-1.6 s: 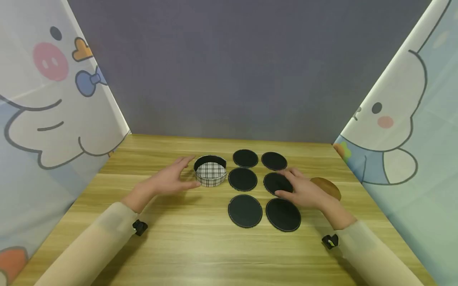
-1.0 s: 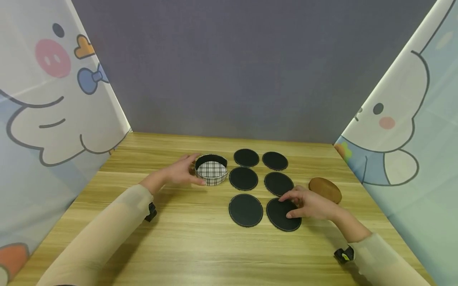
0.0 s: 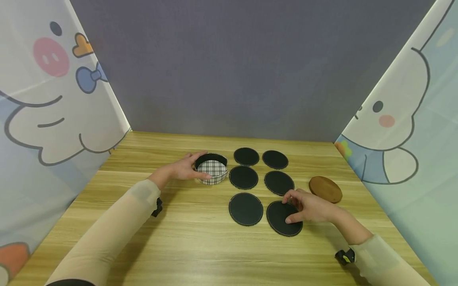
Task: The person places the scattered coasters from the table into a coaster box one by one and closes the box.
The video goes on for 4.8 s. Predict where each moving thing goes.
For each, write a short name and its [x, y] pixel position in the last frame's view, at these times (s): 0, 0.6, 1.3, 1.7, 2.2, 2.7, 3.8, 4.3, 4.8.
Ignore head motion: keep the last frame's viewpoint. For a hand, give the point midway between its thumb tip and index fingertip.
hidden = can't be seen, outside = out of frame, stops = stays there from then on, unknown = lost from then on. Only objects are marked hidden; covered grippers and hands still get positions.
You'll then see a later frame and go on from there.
round black coaster: [285, 218] [284, 218] [286, 219] [285, 218] [273, 189] [248, 174] [216, 163] [211, 165] [211, 164]
right hand: [287, 217] [283, 218] [286, 229] [286, 226] [271, 196] [245, 177] [211, 166] [207, 168] [207, 168]

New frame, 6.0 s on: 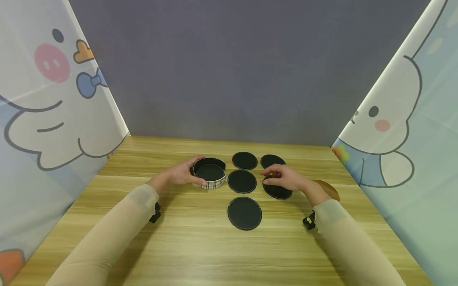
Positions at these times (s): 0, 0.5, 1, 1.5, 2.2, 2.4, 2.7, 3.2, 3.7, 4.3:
round black coaster: [278, 187] [278, 187] [279, 191] [279, 194] [279, 194] [279, 194] [275, 189] [257, 178] [239, 171] [217, 168]
right hand: [264, 180] [274, 187] [278, 192] [278, 194] [278, 201] [277, 200] [274, 193] [255, 182] [236, 174] [213, 171]

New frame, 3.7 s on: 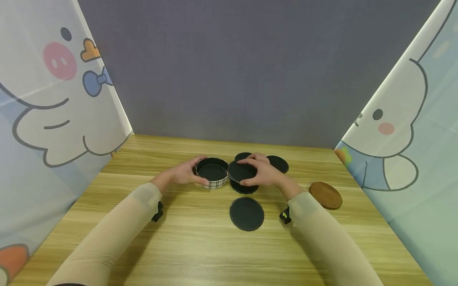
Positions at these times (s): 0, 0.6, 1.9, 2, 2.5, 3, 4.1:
round black coaster: [242, 172] [220, 168] [212, 169] stops
right hand: [238, 174] [216, 171] [208, 172] [208, 172] [214, 172] [239, 192] [251, 216]

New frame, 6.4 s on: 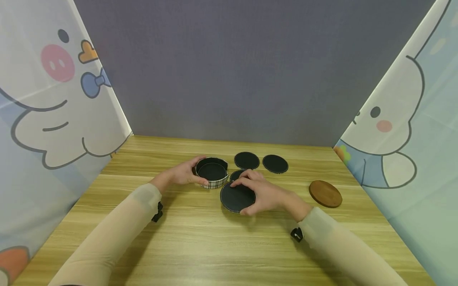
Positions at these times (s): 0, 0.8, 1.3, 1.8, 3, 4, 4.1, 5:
round black coaster: [238, 196] [230, 175] [219, 169] [212, 168] stops
round black coaster: [241, 176] [241, 176] [241, 176] [241, 176] [241, 176] [241, 176] [241, 176] [247, 186]
right hand: [235, 203] [225, 178] [216, 172] [208, 171] [208, 171] [238, 169] [243, 172] [250, 187]

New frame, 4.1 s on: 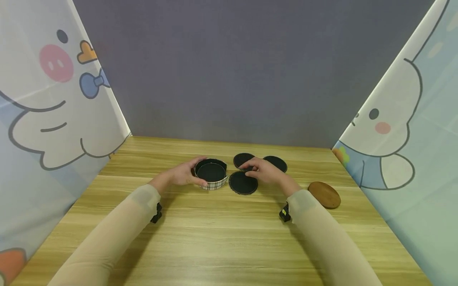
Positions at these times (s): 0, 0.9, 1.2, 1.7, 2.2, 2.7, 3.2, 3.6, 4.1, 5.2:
round black coaster: [243, 183] [246, 187] [247, 191] [245, 195] [246, 195] [245, 196] [249, 186] [243, 175] [227, 170] [211, 170]
right hand: [242, 173] [248, 188] [250, 192] [250, 199] [242, 197] [242, 203] [245, 190] [239, 179] [222, 173] [206, 173]

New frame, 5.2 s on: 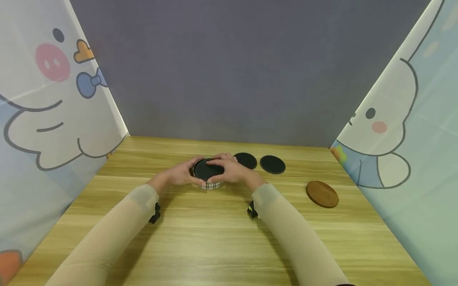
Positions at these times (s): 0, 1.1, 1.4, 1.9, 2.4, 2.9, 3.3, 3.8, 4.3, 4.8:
round black coaster: [273, 164] [273, 164] [273, 164] [273, 164] [273, 164] [273, 166] [273, 175] [273, 186] [272, 191] [269, 192]
right hand: [205, 173] [208, 174] [229, 170] [265, 165] [271, 163] [270, 167] [271, 177] [271, 189] [269, 191] [267, 192]

